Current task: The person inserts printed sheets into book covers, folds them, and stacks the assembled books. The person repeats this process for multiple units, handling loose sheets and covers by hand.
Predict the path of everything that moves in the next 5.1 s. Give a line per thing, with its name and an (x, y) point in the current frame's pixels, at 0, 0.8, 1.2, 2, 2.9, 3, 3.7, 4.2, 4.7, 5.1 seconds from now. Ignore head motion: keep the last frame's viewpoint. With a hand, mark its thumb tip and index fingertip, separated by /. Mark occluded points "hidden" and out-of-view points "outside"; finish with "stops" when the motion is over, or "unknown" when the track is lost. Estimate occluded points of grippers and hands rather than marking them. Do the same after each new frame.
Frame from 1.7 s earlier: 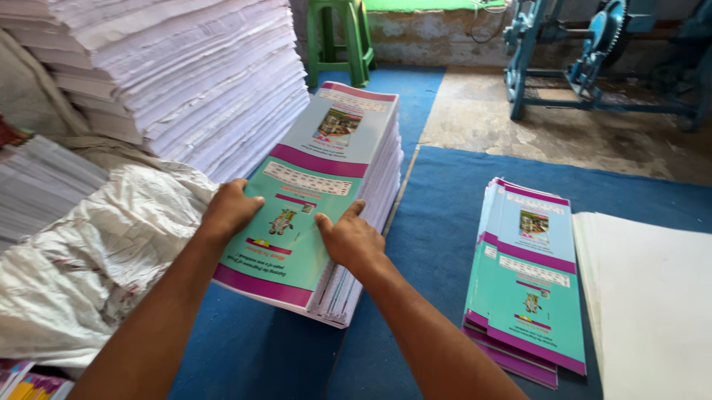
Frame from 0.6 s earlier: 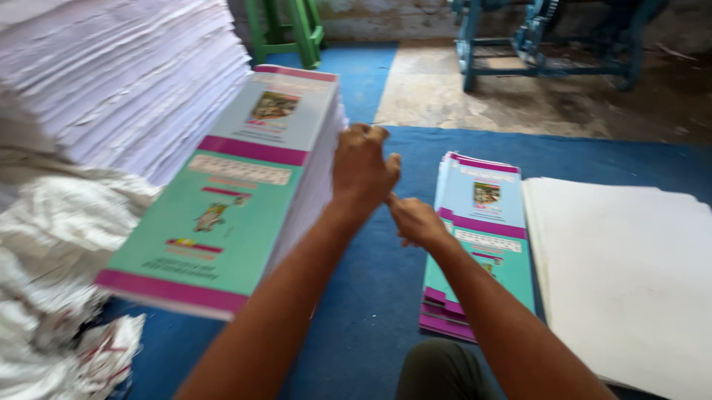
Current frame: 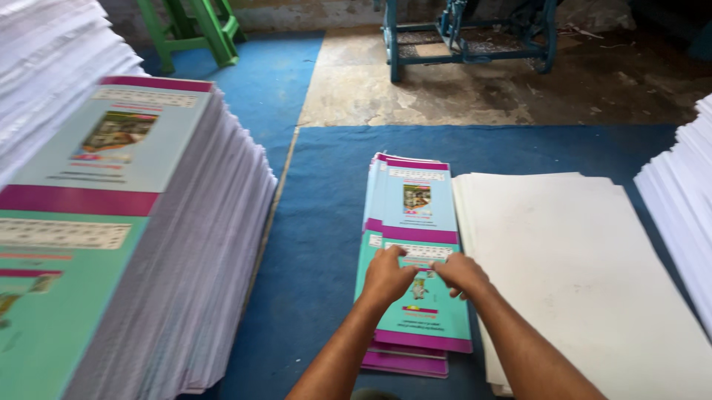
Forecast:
teal and purple book cover: (418, 238) (416, 244) (416, 248) (445, 226) (542, 258) (543, 257) (555, 275) (522, 266) stops
left hand: (415, 268)/(403, 253) (388, 298)/(366, 293) (359, 301)/(339, 295) (383, 301)/(368, 284) (521, 339)/(527, 336) (526, 334)/(525, 333) (488, 293)/(472, 288) (425, 310)/(420, 306) (424, 313)/(414, 294) (423, 308)/(415, 292)
right hand: (428, 263)/(444, 278) (441, 307)/(459, 310) (447, 312)/(449, 306) (488, 292)/(485, 275) (566, 310)/(556, 321) (583, 302)/(569, 323) (594, 338)/(597, 309) (605, 341)/(599, 318) (630, 302)/(647, 288) outside

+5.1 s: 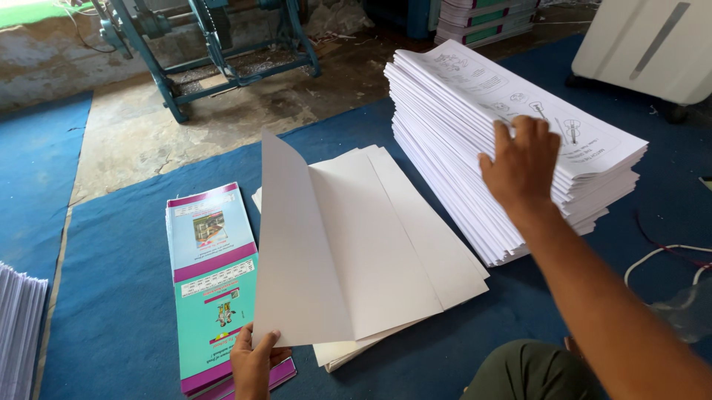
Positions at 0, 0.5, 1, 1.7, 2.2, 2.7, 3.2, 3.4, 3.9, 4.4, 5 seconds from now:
teal and purple book cover: (332, 244) (330, 245) (326, 247) (327, 245) (328, 247) (327, 244) (330, 246) (326, 248) (322, 253) stops
folded set of printed sheets: (514, 102) (514, 102) (511, 99) (491, 112) (492, 118) (485, 118) (423, 136) (390, 167) (357, 218) (354, 227) (355, 233)
left hand: (275, 331)/(267, 319) (271, 332)/(263, 322) (269, 334)/(262, 324) (269, 336)/(261, 324) (270, 334)/(262, 322) (269, 333)/(262, 319) (275, 328)/(266, 313) (277, 329)/(267, 314) (289, 326)/(283, 310) stops
right hand: (482, 157)/(500, 128) (529, 158)/(534, 146) (520, 159)/(525, 155) (540, 154)/(578, 160) (533, 158)/(564, 159) (543, 146)/(540, 141) (477, 178)/(478, 155) (441, 205)/(440, 184) (409, 253)/(407, 228) (409, 264)/(408, 237) (410, 268)/(409, 240)

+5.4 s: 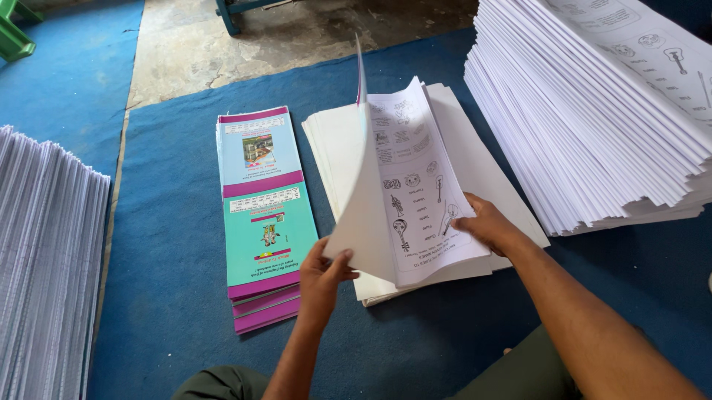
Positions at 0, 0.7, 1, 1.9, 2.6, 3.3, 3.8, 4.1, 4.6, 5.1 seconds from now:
teal and purple book cover: (365, 189) (411, 162) (411, 162) (405, 151) (401, 163) (409, 113) (415, 114) (417, 112) (421, 114) (412, 117)
folded set of printed sheets: (414, 178) hidden hidden (423, 139) (418, 145) hidden hidden hidden hidden hidden
left hand: (347, 250)/(343, 239) (395, 252)/(386, 239) (397, 241)/(384, 239) (413, 239)/(403, 229) (389, 215)/(389, 216) (371, 150)/(373, 141) (371, 161)/(364, 145) (377, 162)/(375, 154) (376, 186)/(374, 173) (370, 185)/(373, 177)
right hand: (453, 224)/(455, 197) (454, 209)/(459, 205) (457, 212)/(457, 215) (438, 160)/(432, 150) (438, 178)/(433, 168) (450, 146)/(463, 125) (443, 144)/(457, 120) (442, 147)/(455, 119) (446, 158)/(448, 147) (441, 167)/(443, 145)

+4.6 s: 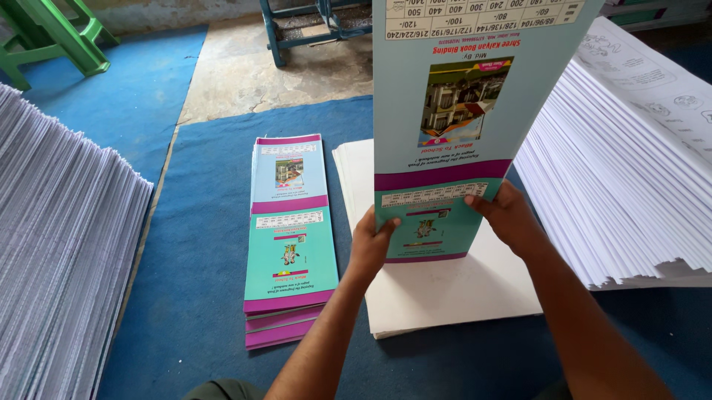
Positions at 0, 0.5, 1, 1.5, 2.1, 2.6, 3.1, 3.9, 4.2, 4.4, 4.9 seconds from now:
teal and purple book cover: (447, 153) (438, 156) (418, 172) (408, 227) (309, 219) (216, 235) (188, 256) (181, 262) (182, 262) (186, 261) (175, 258)
left hand: (397, 217)/(397, 205) (392, 216)/(395, 208) (386, 227)/(375, 216) (383, 263)/(373, 254) (296, 253)/(289, 242) (210, 273)/(203, 262) (183, 295)/(169, 282) (180, 303)/(167, 291) (176, 309)/(172, 299) (181, 307)/(173, 296) (271, 266)/(265, 260)
right hand: (469, 197)/(472, 186) (464, 205)/(467, 185) (455, 221)/(456, 208) (444, 259)/(445, 249) (359, 252)/(361, 232) (275, 271)/(279, 240) (246, 291)/(250, 259) (239, 298)/(244, 272) (234, 302)/(247, 277) (232, 298)/(247, 276) (312, 268)/(324, 243)

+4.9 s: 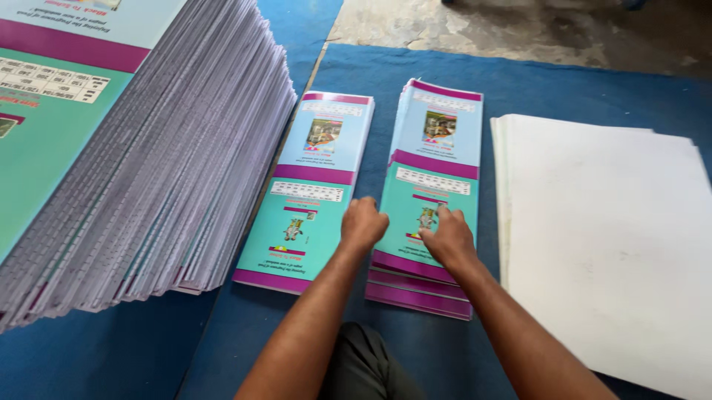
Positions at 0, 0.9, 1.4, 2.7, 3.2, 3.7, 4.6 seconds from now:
teal and purple book cover: (434, 170) (436, 176) (478, 169) (607, 218) (636, 217) (614, 226) (562, 224)
left hand: (380, 214)/(373, 206) (385, 243)/(371, 215) (462, 272)/(439, 230) (547, 291)/(548, 292) (572, 289)/(542, 292) (533, 241)/(519, 240) (427, 256)/(420, 229)
right hand: (420, 232)/(438, 211) (444, 263)/(477, 251) (493, 229)/(493, 216) (644, 271)/(608, 285) (648, 275)/(612, 287) (608, 300)/(609, 292) (628, 326)/(631, 306)

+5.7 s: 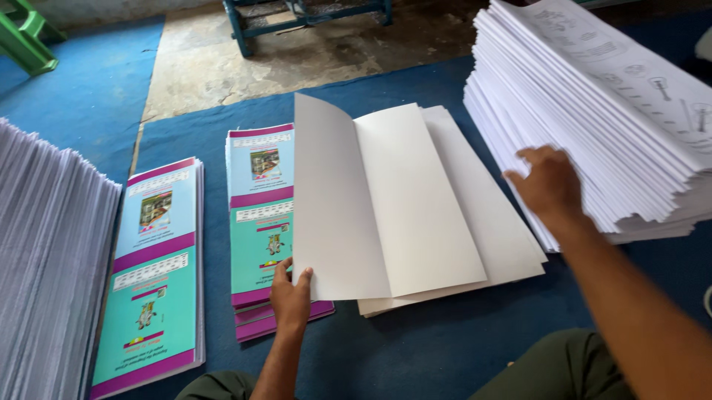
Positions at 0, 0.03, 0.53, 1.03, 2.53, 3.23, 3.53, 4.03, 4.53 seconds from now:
folded set of printed sheets: (617, 67) (617, 67) (617, 67) (642, 53) (644, 65) (633, 76) (644, 71) (649, 47) (492, 101)
right hand: (507, 177)/(519, 156) (519, 169)/(531, 148) (640, 131)/(666, 115) (629, 150)/(650, 140) (621, 136)/(668, 155) (605, 149)/(655, 151) (633, 137)/(677, 134) (599, 129)/(604, 109) (512, 157)/(511, 133)

